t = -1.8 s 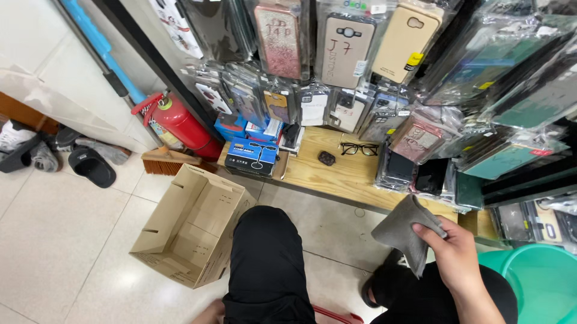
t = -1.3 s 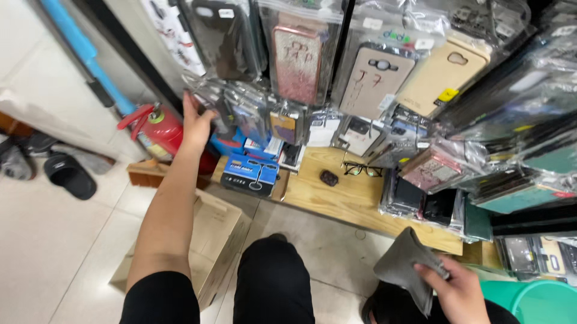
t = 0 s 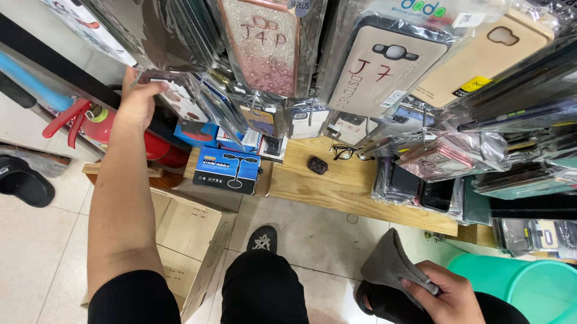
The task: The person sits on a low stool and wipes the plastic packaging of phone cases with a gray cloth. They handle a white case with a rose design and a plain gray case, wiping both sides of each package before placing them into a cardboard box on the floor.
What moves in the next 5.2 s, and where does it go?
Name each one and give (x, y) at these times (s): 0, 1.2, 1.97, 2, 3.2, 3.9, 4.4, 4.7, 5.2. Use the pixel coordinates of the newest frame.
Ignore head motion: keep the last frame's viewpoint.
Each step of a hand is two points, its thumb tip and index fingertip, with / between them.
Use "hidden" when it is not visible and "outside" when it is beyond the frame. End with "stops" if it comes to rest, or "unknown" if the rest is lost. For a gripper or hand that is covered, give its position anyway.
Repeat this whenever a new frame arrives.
gray cloth: (389, 263) (388, 259) (396, 275) (398, 275) (471, 280) (473, 282) (465, 281) (444, 267) (445, 232)
bagged white phone case with roses: (180, 99) (177, 120) (155, 217) (162, 222) (385, 201) (365, 192) (362, 203) (424, 257) (448, 309)
stack of bagged phone cases: (188, 95) (179, 108) (146, 181) (150, 186) (380, 193) (369, 187) (383, 199) (383, 199) hidden
left hand: (166, 87)/(148, 63) (172, 105)/(151, 74) (140, 190)/(124, 158) (144, 194)/(124, 161) (367, 176)/(333, 165) (355, 187)/(336, 175) (353, 193)/(339, 186) (388, 215)/(376, 203) (399, 252)/(372, 192)
right hand: (404, 282)/(409, 286) (403, 280)/(407, 282) (411, 292)/(416, 297) (413, 293)/(418, 298) (488, 300)/(490, 304) (487, 295)/(496, 308) (496, 273)/(492, 274) (460, 270)/(455, 255) (461, 225)/(460, 218)

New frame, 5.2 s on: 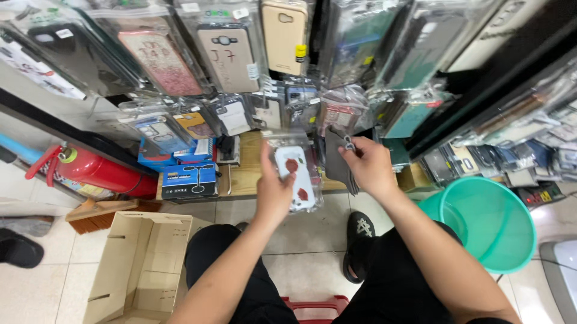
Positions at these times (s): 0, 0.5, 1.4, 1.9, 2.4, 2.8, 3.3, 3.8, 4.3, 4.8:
gray cloth: (338, 159) (309, 141) (312, 146) (362, 154) (328, 144) (300, 168) (318, 146) (289, 181) (294, 199) (336, 158)
bagged white phone case with roses: (294, 176) (304, 181) (305, 183) (304, 170) (307, 179) (291, 148) (306, 186) (284, 150) (252, 144) (307, 165)
left hand: (296, 174)/(266, 138) (306, 170)/(312, 171) (303, 177)/(317, 179) (302, 180)/(269, 136) (302, 180)/(312, 158) (271, 152)/(295, 144) (296, 176)/(317, 156) (261, 166)/(284, 156) (237, 152)/(238, 128) (313, 180)/(315, 157)
right hand: (345, 150)/(345, 146) (309, 172)/(302, 159) (307, 171)/(306, 162) (384, 147)/(379, 148) (298, 189)/(309, 141) (287, 220)/(273, 190) (294, 210)/(294, 149) (276, 230)/(263, 199) (303, 208)/(287, 182) (336, 150)/(335, 132)

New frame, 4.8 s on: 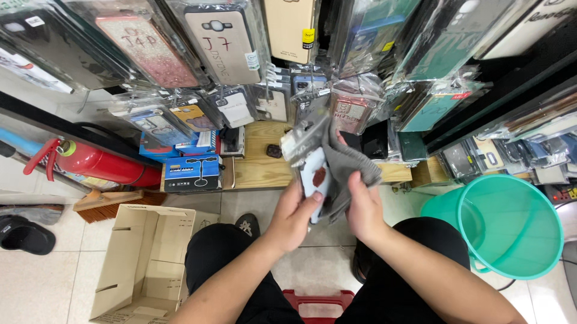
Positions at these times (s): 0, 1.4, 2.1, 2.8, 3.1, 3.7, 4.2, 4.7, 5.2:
gray cloth: (344, 169) (312, 173) (318, 164) (291, 208) (302, 184) (307, 192) (305, 200) (333, 175) (308, 180)
bagged white phone case with roses: (313, 176) (304, 193) (304, 195) (285, 164) (305, 166) hidden hidden (309, 210) (310, 230)
left hand: (318, 192)/(322, 166) (285, 180)/(313, 170) (296, 177)/(324, 169) (263, 159)/(296, 156) (266, 175)/(314, 163) (316, 230)/(323, 179) (307, 250)/(321, 213) (312, 214)/(316, 178) (317, 216)/(319, 178)
right hand: (345, 163)/(345, 138) (301, 217)/(292, 176) (311, 198)/(310, 158) (276, 253)/(268, 213) (286, 226)/(282, 182) (307, 238)/(282, 199) (302, 256)/(277, 215) (340, 173)/(327, 158) (308, 227)/(286, 191)

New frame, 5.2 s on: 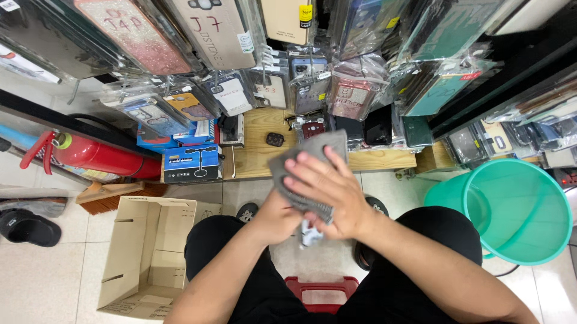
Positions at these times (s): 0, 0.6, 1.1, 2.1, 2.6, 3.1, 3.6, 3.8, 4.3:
gray cloth: (307, 169) (321, 156) (330, 161) (302, 171) (292, 183) (330, 149) (301, 178) (312, 161) (341, 149)
bagged white phone case with roses: (309, 221) (310, 208) (304, 189) (308, 213) (314, 216) (321, 220) (308, 236) (305, 224) (305, 218)
left hand: (316, 205)/(318, 167) (304, 203)/(304, 156) (303, 187)/(298, 143) (255, 157)/(293, 140) (234, 162)/(296, 143) (313, 219)/(322, 154) (258, 175)/(295, 155) (236, 181)/(293, 154) (280, 187)/(309, 145)
right hand: (307, 218)/(284, 181) (327, 195)/(306, 165) (339, 182)/(353, 182) (304, 225)/(277, 180) (280, 236)/(264, 191) (343, 144)/(322, 155) (296, 236)/(274, 193) (299, 197)/(287, 158) (349, 143)/(345, 150)

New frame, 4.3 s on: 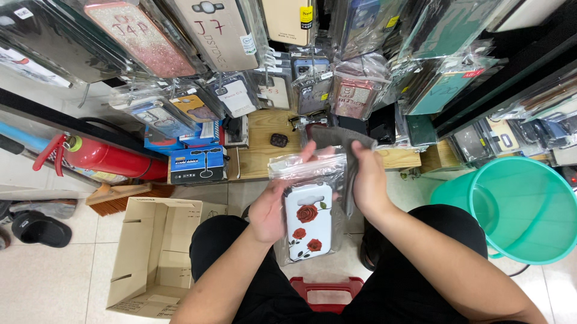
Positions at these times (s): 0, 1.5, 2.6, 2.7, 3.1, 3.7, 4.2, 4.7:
gray cloth: (344, 148) (304, 176) (307, 150) (306, 147) (321, 145) (329, 148) (353, 149) (323, 160)
bagged white phone case with roses: (308, 216) (301, 183) (306, 190) (307, 187) (319, 187) (317, 188) (313, 179) (315, 209)
left hand: (284, 186)/(313, 145) (262, 158)/(307, 145) (304, 181)/(308, 142) (303, 178)/(308, 142) (326, 181)/(316, 140) (314, 183)/(317, 133) (303, 179)/(302, 146) (299, 199)/(323, 169)
right hand: (352, 142)/(348, 149) (286, 222)/(275, 181) (310, 180)/(296, 146) (311, 179)/(295, 146) (332, 171)/(314, 139) (326, 186)/(311, 144) (380, 138)/(355, 138) (300, 206)/(298, 152)

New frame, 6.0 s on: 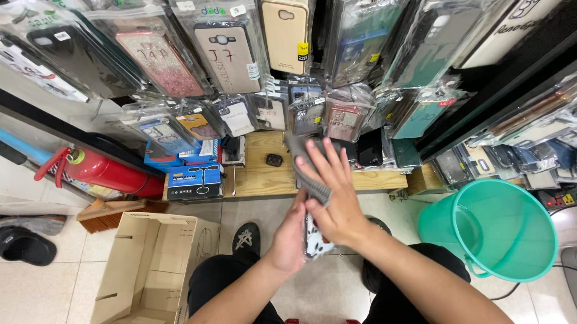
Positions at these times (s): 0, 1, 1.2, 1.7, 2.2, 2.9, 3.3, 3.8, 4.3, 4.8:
gray cloth: (314, 167) (344, 174) (315, 161) (289, 215) (347, 180) (306, 215) (317, 155) (288, 193) (286, 220) (309, 155)
bagged white phone case with roses: (314, 221) (296, 189) (315, 216) (277, 167) (292, 181) (258, 168) (303, 200) (285, 160) (242, 157) (302, 200)
left hand: (303, 202)/(322, 172) (290, 191)/(293, 158) (306, 200)/(319, 174) (257, 177)/(271, 169) (282, 183)/(285, 158) (230, 173)/(240, 149) (296, 188)/(311, 168) (253, 175)/(285, 167) (218, 165)/(233, 141) (294, 186)/(307, 162)
right hand: (310, 201)/(300, 158) (348, 162)/(344, 145) (310, 197)/(306, 153) (284, 268)/(267, 230) (373, 157)/(355, 150) (301, 202)/(294, 208) (318, 201)/(302, 154) (281, 239)/(264, 204) (303, 245)/(274, 235) (314, 200)/(296, 154)

